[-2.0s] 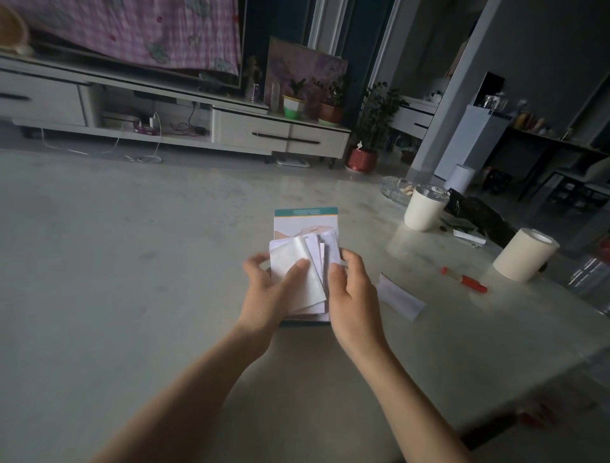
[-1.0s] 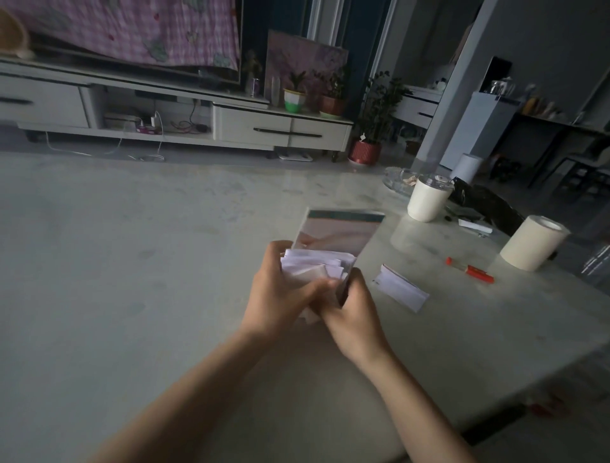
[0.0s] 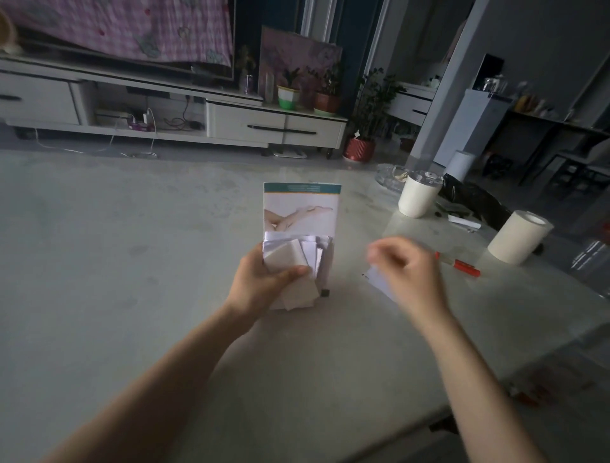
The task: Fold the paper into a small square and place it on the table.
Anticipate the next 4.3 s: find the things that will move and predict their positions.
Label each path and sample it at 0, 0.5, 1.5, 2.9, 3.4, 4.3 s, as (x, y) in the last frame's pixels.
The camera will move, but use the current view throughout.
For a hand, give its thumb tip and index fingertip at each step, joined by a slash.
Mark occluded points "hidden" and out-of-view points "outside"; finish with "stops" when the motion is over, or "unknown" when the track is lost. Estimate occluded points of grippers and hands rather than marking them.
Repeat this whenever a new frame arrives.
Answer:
white booklet with teal edges: (298, 239) (280, 239) (302, 241) outside outside outside
stack of folded white papers: (295, 270) (283, 268) (293, 260) (1, 354) (4, 342) (9, 342)
single folded white paper: (380, 283) (378, 263) hidden hidden hidden hidden
left hand: (311, 266)/(299, 250) (299, 261)/(291, 250) (307, 266)/(295, 246) (29, 362)/outside (38, 353)/outside (39, 352)/outside
right hand: (367, 250)/(365, 251) (375, 258)/(381, 265) (284, 279)/(330, 244) (72, 351)/(81, 259) (74, 339)/(57, 333) (63, 342)/(71, 317)

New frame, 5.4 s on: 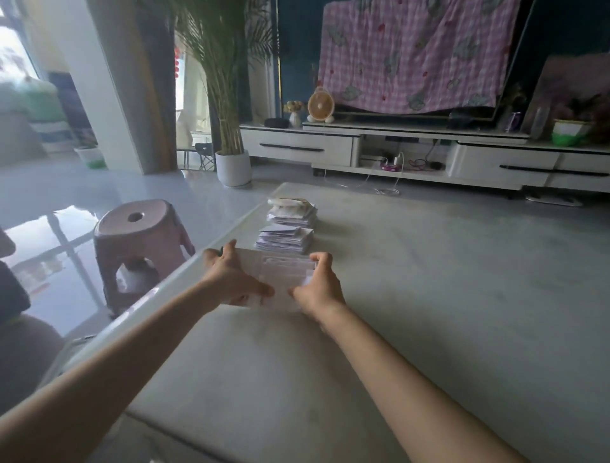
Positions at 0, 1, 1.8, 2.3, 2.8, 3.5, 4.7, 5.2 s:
white booklet with teal edges: (264, 277) (249, 270) stops
stack of folded white papers: (285, 283) (264, 271) (263, 276) (269, 283) (269, 283) (266, 298) (274, 276) (266, 283)
left hand: (276, 290)/(238, 237) (266, 278)/(276, 262) (267, 288)/(271, 256) (254, 229)/(253, 210) (275, 266)/(273, 245) (260, 325)/(261, 269) (276, 308)/(281, 254) (270, 265)/(262, 266)
right hand: (291, 286)/(309, 258) (259, 284)/(263, 256) (257, 290)/(271, 264) (301, 226)/(290, 199) (323, 213)/(308, 193) (267, 298)/(279, 274) (265, 293)/(279, 251) (278, 282)/(278, 260)

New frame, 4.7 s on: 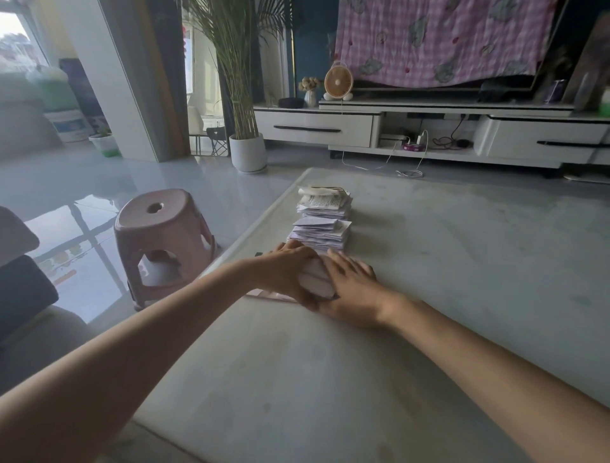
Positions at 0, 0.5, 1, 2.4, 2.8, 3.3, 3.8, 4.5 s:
white booklet with teal edges: (286, 280) (286, 280) (286, 280) (286, 280) (286, 280) (286, 280) (286, 280) (346, 315)
stack of folded white papers: (315, 278) (307, 286) (326, 290) (395, 219) (371, 218) (374, 226) (373, 223) (384, 225)
left hand: (321, 316)/(320, 252) (312, 267)/(303, 268) (325, 260)/(307, 259) (330, 218)/(320, 206) (331, 249)/(339, 229) (325, 251)/(333, 231) (312, 257)/(313, 243) (368, 340)/(353, 304)
right hand: (307, 298)/(319, 250) (320, 286)/(317, 259) (333, 282)/(347, 236) (398, 225)/(400, 220) (382, 217)/(399, 218) (388, 210)/(391, 209) (387, 203)/(381, 201) (372, 326)/(375, 320)

